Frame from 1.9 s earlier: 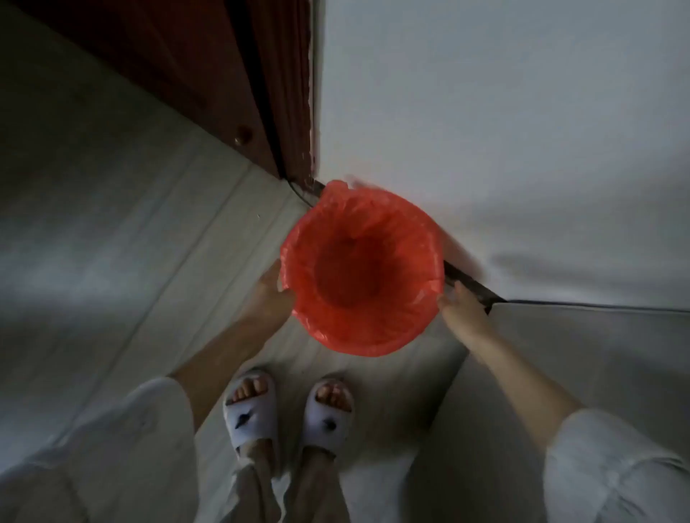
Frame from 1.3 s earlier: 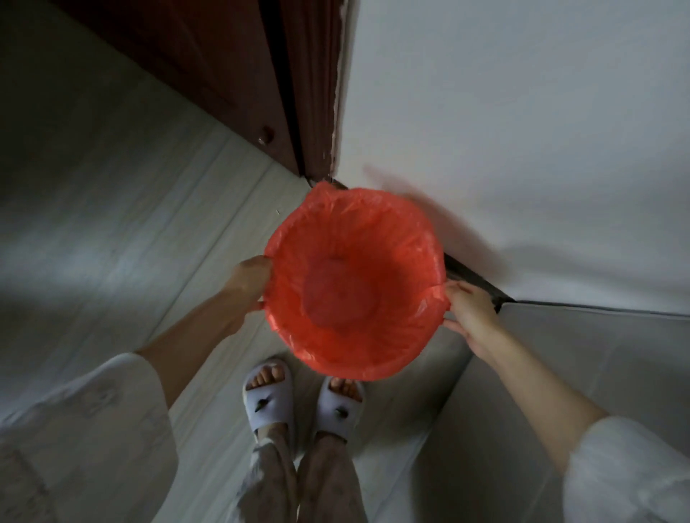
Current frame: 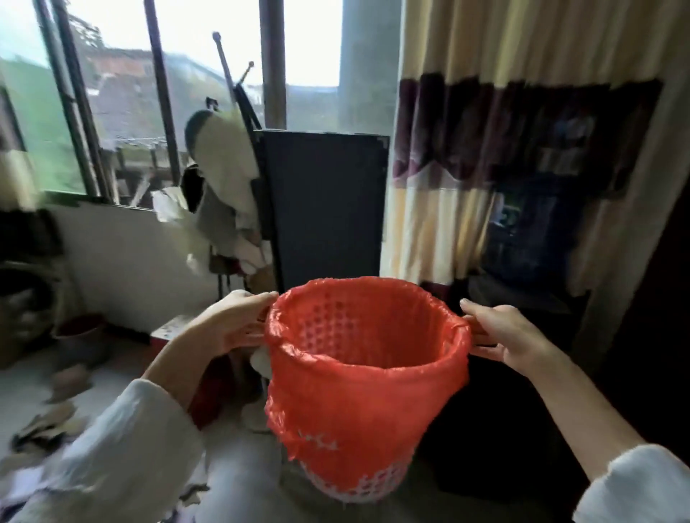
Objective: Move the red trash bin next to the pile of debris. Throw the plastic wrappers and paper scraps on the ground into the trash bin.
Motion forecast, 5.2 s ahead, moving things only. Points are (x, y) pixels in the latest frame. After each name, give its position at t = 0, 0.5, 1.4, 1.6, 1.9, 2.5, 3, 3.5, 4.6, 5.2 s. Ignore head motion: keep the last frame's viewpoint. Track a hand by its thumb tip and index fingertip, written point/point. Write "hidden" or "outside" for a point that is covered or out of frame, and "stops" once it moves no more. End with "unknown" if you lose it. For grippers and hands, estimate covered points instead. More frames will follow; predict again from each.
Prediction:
red-lined trash bin: (364, 383) (122, 285) outside outside outside outside outside outside outside outside
left hand: (286, 295)/(287, 309) (12, 230)/(19, 238) outside outside outside outside outside outside outside (12, 508)/(22, 497)
right hand: (458, 303)/(458, 321) (201, 224)/(197, 238) outside outside outside outside outside outside (13, 500)/(26, 487) (28, 498)/(25, 498)

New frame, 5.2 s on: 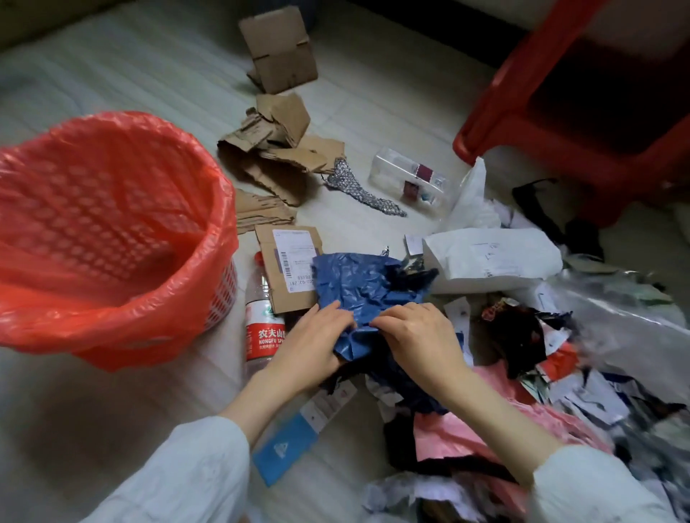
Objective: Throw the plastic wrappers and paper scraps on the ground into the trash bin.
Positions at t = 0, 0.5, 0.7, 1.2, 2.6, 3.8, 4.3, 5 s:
dark blue plastic bag: (369, 302) (339, 323) (340, 316) (345, 335) (341, 357) (68, 204) (157, 283) (175, 314)
left hand: (349, 345)/(357, 320) (365, 400)/(358, 350) (367, 374)/(345, 329) (342, 365)/(368, 338) (338, 368)/(366, 350) (30, 253)/(51, 191) (183, 336)/(190, 291) (193, 350)/(229, 299)
right hand: (386, 338)/(374, 333) (386, 359)/(383, 339) (387, 408)/(385, 371) (384, 386)/(397, 362) (400, 365)/(389, 339) (202, 296)/(195, 294) (191, 317)/(204, 300) (223, 278)/(214, 225)

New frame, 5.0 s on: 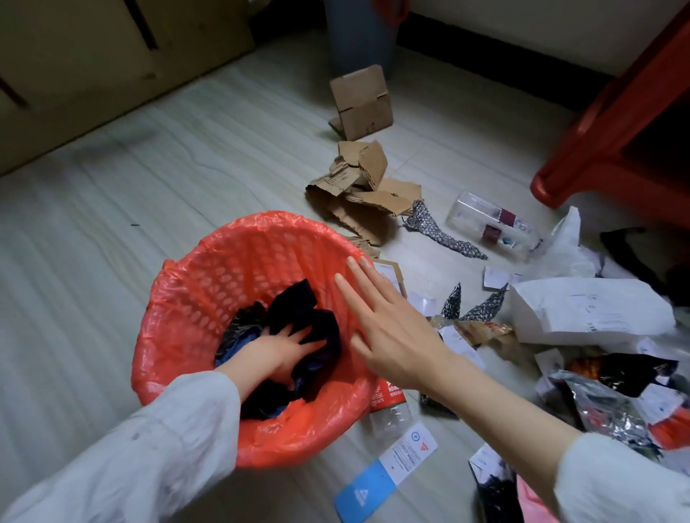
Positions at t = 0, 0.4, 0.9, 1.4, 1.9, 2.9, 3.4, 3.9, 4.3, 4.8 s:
dark blue plastic bag: (278, 347) (257, 351) stops
black bubble wrap piece: (436, 404) (436, 404) (436, 404) (438, 369) (440, 378) (453, 365) (538, 285) (157, 280) (210, 321) (291, 358)
brown tape and label scrap: (469, 338) (469, 338) (469, 338) (453, 357) (453, 366) (487, 364) (590, 298) (348, 291) (282, 362) hidden
left hand: (293, 383)/(323, 336) (326, 312)/(353, 287) (461, 414)/(460, 390) (427, 418)/(438, 392) (420, 445)/(426, 398) (418, 388)/(424, 377) (473, 269)/(475, 248) (139, 249)/(144, 241) (194, 302)/(188, 283) (321, 368)/(328, 315)
right hand: (354, 327)/(338, 275) (431, 305)/(426, 266) (500, 397)/(498, 364) (441, 378)/(446, 333) (463, 386)/(455, 370) (498, 377)/(482, 367) (590, 286)/(552, 263) (352, 256)/(313, 235) (323, 294)/(309, 276) (365, 326)/(358, 278)

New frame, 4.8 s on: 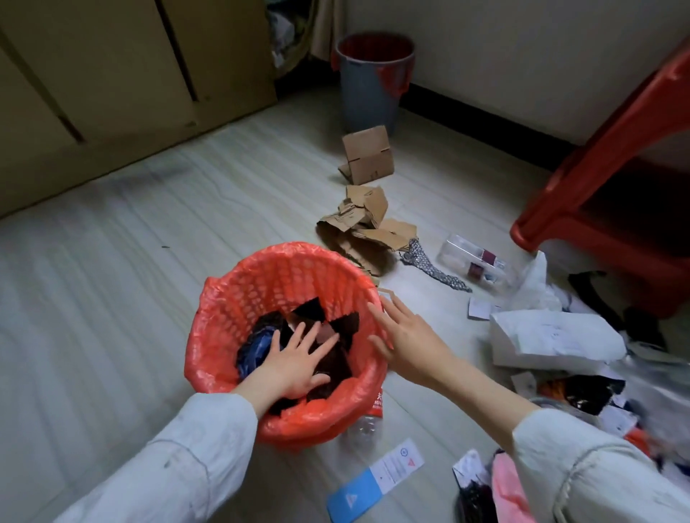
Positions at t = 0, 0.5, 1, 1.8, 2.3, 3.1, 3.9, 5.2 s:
black bubble wrap piece: (307, 361) (321, 355) (319, 363) (319, 363) (319, 363) (319, 363) hidden hidden
blue and white paper tag: (374, 481) (374, 481) (374, 481) (396, 472) (482, 418) (198, 458) (198, 458) hidden
pink plastic bag: (511, 488) (511, 488) (511, 488) (592, 506) (578, 491) (396, 299) (343, 360) (301, 359)
long black bubble wrap strip: (477, 502) (477, 502) (477, 502) (477, 502) (520, 517) (425, 495) stops
left hand: (330, 373)/(337, 330) (325, 365)/(319, 318) (407, 355)/(424, 338) (396, 473)/(399, 440) (453, 369)/(453, 368) (320, 320)/(280, 250) (335, 356)/(321, 268) (326, 396)/(329, 334)
right hand: (369, 336)/(364, 298) (365, 333)/(372, 289) (454, 390)/(447, 355) (527, 476)/(518, 441) (561, 413)/(548, 391) (451, 238)/(435, 189) (350, 309)/(325, 289) (350, 332)/(354, 289)

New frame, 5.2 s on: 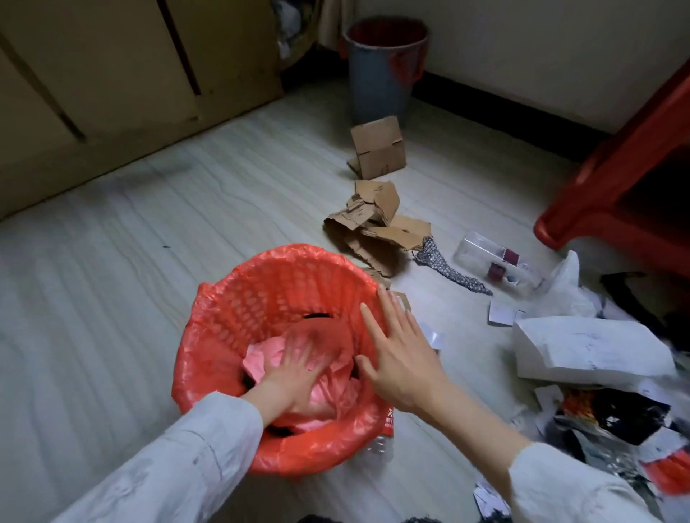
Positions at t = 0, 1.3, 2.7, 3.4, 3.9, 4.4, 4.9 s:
long black bubble wrap strip: (442, 521) (442, 521) (454, 507) (484, 512) (455, 478) (455, 484) (493, 405)
crumpled white tissue: (499, 464) (499, 464) (502, 481) (503, 492) (498, 500) (506, 522) (552, 401)
left hand: (332, 412)/(336, 344) (492, 401)/(512, 384) (412, 483)/(414, 473) (459, 480)/(456, 468) (410, 454)/(420, 443) (409, 464)/(421, 451) (440, 393)/(476, 368)
right hand: (358, 346)/(362, 297) (574, 453)/(566, 402) (507, 485)/(495, 451) (530, 511)/(516, 495) (512, 510)/(502, 470) (516, 511)/(506, 492) (556, 392)/(532, 365)

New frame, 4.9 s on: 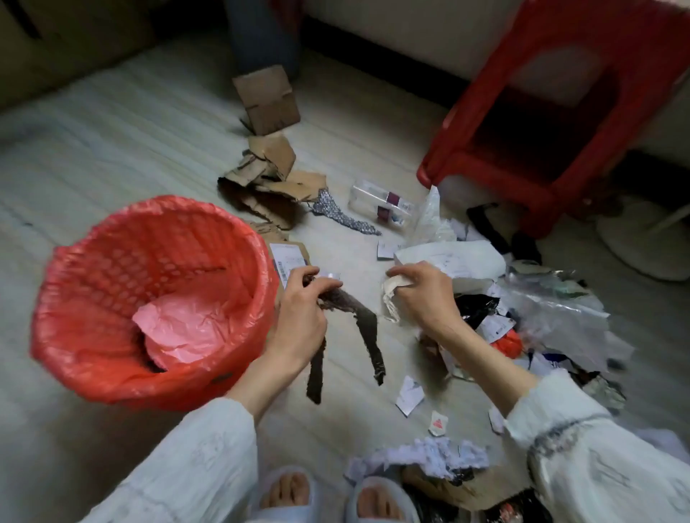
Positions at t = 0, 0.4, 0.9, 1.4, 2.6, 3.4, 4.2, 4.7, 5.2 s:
long black bubble wrap strip: (345, 305) (179, 235) (176, 294) (176, 294) (176, 294) (176, 294) (176, 294) (176, 294) hidden
crumpled white tissue: (394, 294) (242, 236) (203, 268) hidden hidden hidden hidden (246, 284) hidden
crumpled white paper strip: (415, 458) (415, 458) (415, 458) (415, 458) (415, 458) (414, 390) (407, 387) (400, 340) (174, 251)
brown and black packaging scrap: (458, 488) (458, 488) (458, 488) (458, 488) (458, 488) (448, 439) (457, 425) (467, 374) (251, 287)
left hand: (301, 304)/(334, 279) (87, 247)/(133, 212) (151, 305)/(172, 233) (215, 240)/(225, 202) (442, 428)/(457, 412) (417, 411)/(415, 384) (385, 410)/(390, 398) (396, 341)/(393, 336) (164, 257)/(168, 237)
right hand: (398, 287)/(384, 270) (243, 228)/(227, 212) (210, 268)/(228, 227) (271, 256)/(257, 259) (506, 426)/(507, 395) (484, 437)/(483, 426) (497, 435)/(493, 426) (506, 376)/(501, 364) (310, 249)/(305, 236)

